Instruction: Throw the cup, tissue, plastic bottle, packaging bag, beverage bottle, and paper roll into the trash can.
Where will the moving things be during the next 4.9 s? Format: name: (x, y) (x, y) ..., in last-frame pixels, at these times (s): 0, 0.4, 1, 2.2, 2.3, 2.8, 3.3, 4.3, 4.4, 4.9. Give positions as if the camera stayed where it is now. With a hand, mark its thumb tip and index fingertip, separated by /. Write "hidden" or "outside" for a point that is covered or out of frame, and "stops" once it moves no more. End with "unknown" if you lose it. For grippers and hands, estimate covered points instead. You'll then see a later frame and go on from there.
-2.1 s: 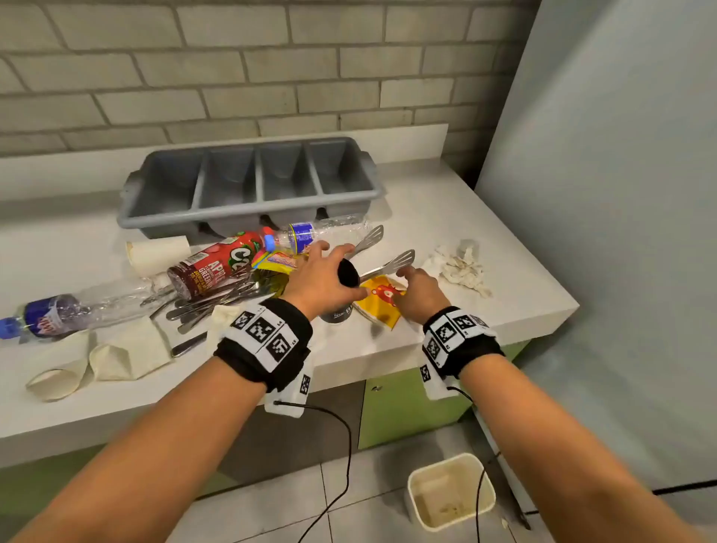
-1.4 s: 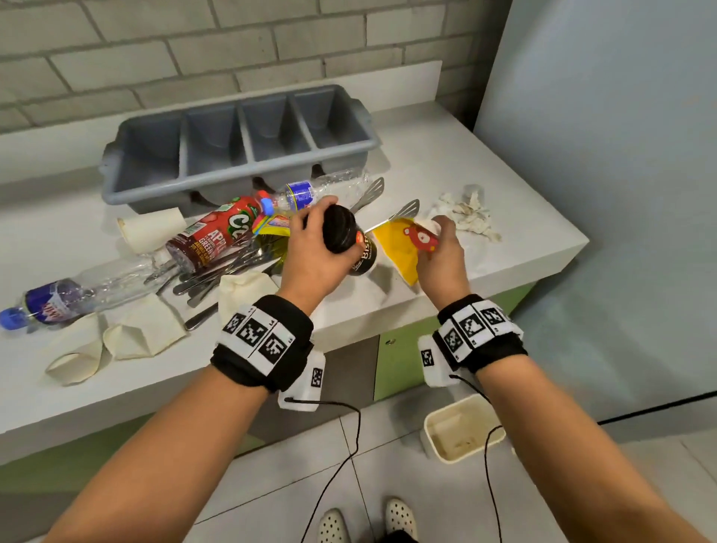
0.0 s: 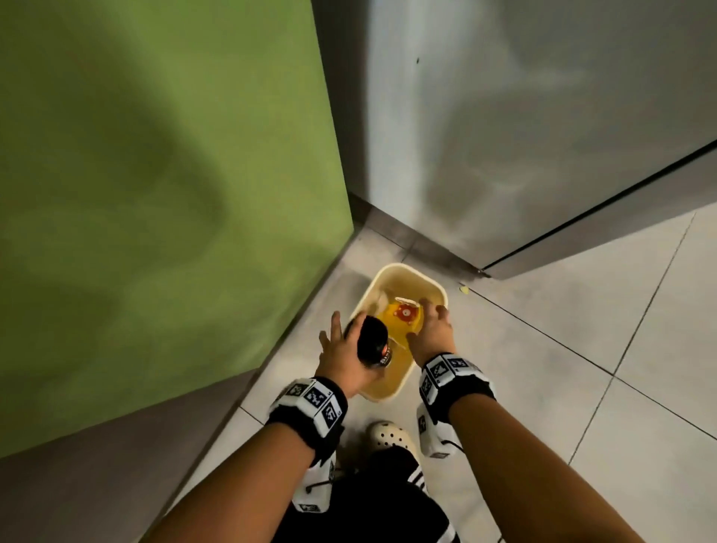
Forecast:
black cup: (373, 341) (391, 312) stops
yellow wrapper with red logo: (403, 318) (373, 326) (373, 326) (373, 326) (373, 326) (373, 326) (373, 326) (373, 326) hidden hidden
small clear water bottle: hidden hidden hidden hidden hidden hidden hidden (253, 422) (298, 400) (359, 353)
crumpled white tissue: hidden hidden hidden hidden hidden hidden hidden (487, 304) (443, 309) (382, 315)
left hand: (381, 370)/(363, 317) (348, 395)/(345, 363) unknown
right hand: (419, 333)/(424, 304) (433, 382)/(422, 346) unknown

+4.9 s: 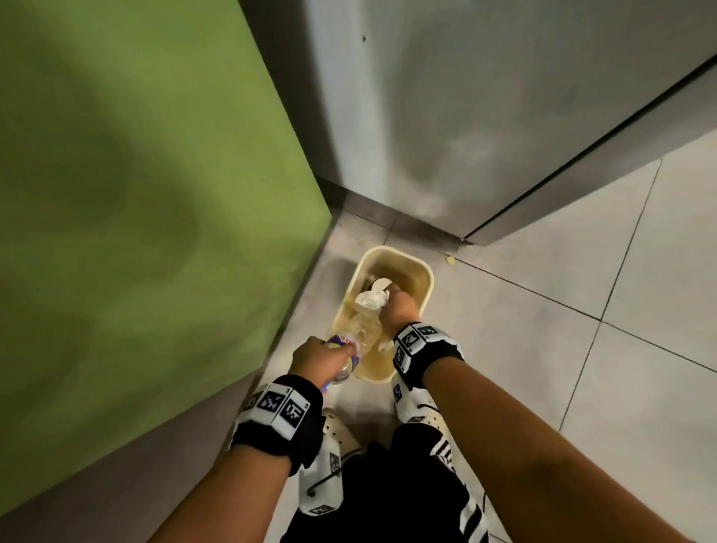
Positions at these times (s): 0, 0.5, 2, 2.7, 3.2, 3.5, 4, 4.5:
colorful yellow Giggles packet: hidden hidden hidden hidden hidden (509, 186) (407, 323) (398, 317)
flattened white paper cup: hidden hidden hidden hidden hidden (254, 494) (360, 322) (381, 300)
left hand: (355, 343)/(334, 350) (338, 360)/(331, 349) unknown
right hand: (388, 301)/(385, 293) (381, 321)/(379, 303) unknown

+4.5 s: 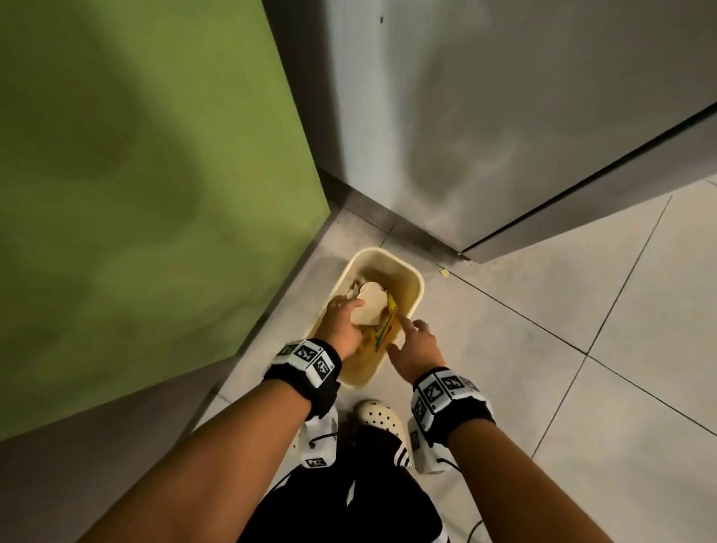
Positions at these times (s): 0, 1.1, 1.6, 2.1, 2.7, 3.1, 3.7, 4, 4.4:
flattened white paper cup: hidden hidden hidden hidden hidden hidden (191, 526) (315, 346) (347, 303)
red C2 beverage bottle: hidden hidden hidden hidden hidden hidden (408, 443) (372, 356) (376, 298)

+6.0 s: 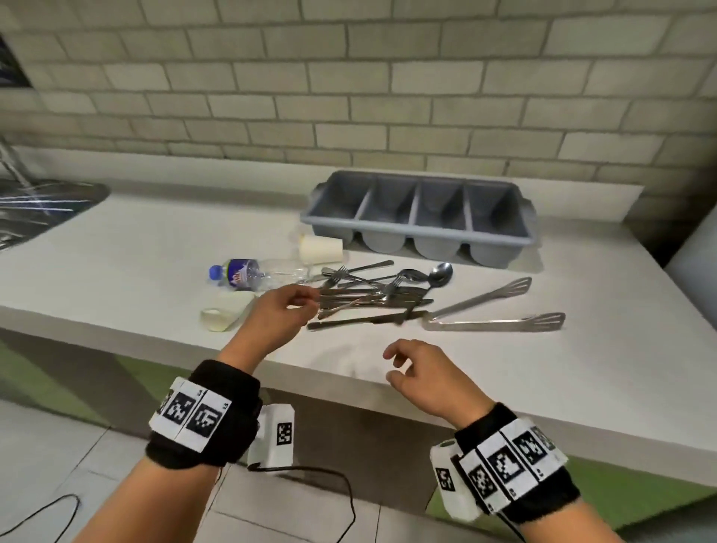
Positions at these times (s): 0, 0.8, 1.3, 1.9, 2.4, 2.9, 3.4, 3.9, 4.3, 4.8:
flattened white paper cup: (226, 311) (231, 303) (233, 279) (554, 477) outside outside outside outside outside outside
clear Summit water bottle: (260, 274) (241, 268) (249, 213) (684, 514) outside outside outside outside outside outside
left hand: (307, 301)/(315, 292) (228, 311)/(212, 296) (218, 276)/(219, 267) (519, 456)/(528, 444) outside outside outside outside unknown
right hand: (382, 367)/(375, 351) (284, 288)/(276, 254) (271, 261)/(293, 221) outside/(699, 541) outside outside outside outside unknown

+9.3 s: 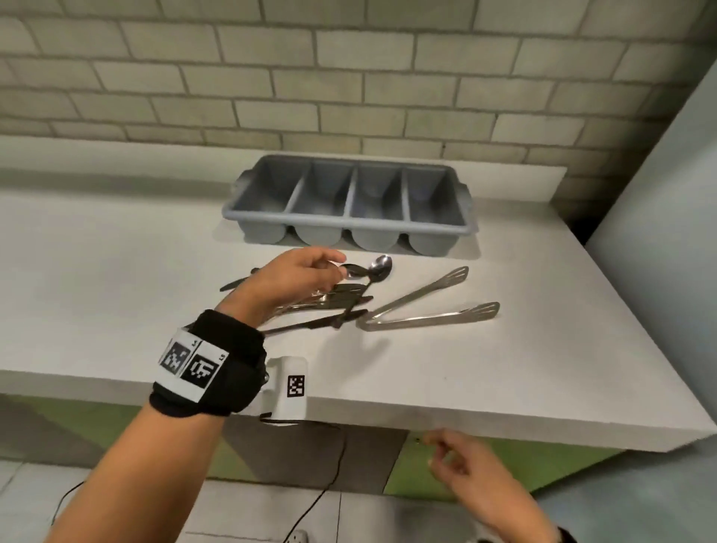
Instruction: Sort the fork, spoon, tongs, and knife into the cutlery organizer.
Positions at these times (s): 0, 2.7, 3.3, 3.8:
metal spoon: (371, 280) hidden hidden (317, 193)

